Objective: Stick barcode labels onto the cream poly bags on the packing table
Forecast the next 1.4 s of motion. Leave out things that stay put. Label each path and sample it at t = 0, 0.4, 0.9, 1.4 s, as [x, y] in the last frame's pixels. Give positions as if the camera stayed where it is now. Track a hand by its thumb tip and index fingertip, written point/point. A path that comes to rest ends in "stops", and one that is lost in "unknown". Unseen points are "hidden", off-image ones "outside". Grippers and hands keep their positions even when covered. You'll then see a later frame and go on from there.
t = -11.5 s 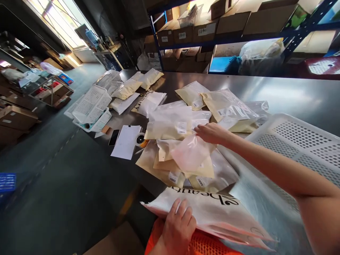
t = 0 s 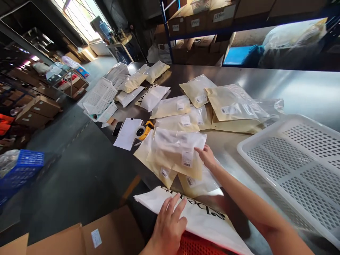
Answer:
cream poly bag with barcode: [198, 181] [198, 181] [211, 163] hidden
left hand: [180, 216]/[184, 223] [174, 209]/[178, 208] [183, 222]/[186, 226] [186, 235]/[185, 238]
right hand: [196, 148]/[196, 146] [242, 227]/[233, 222] [218, 165]/[220, 170] unknown

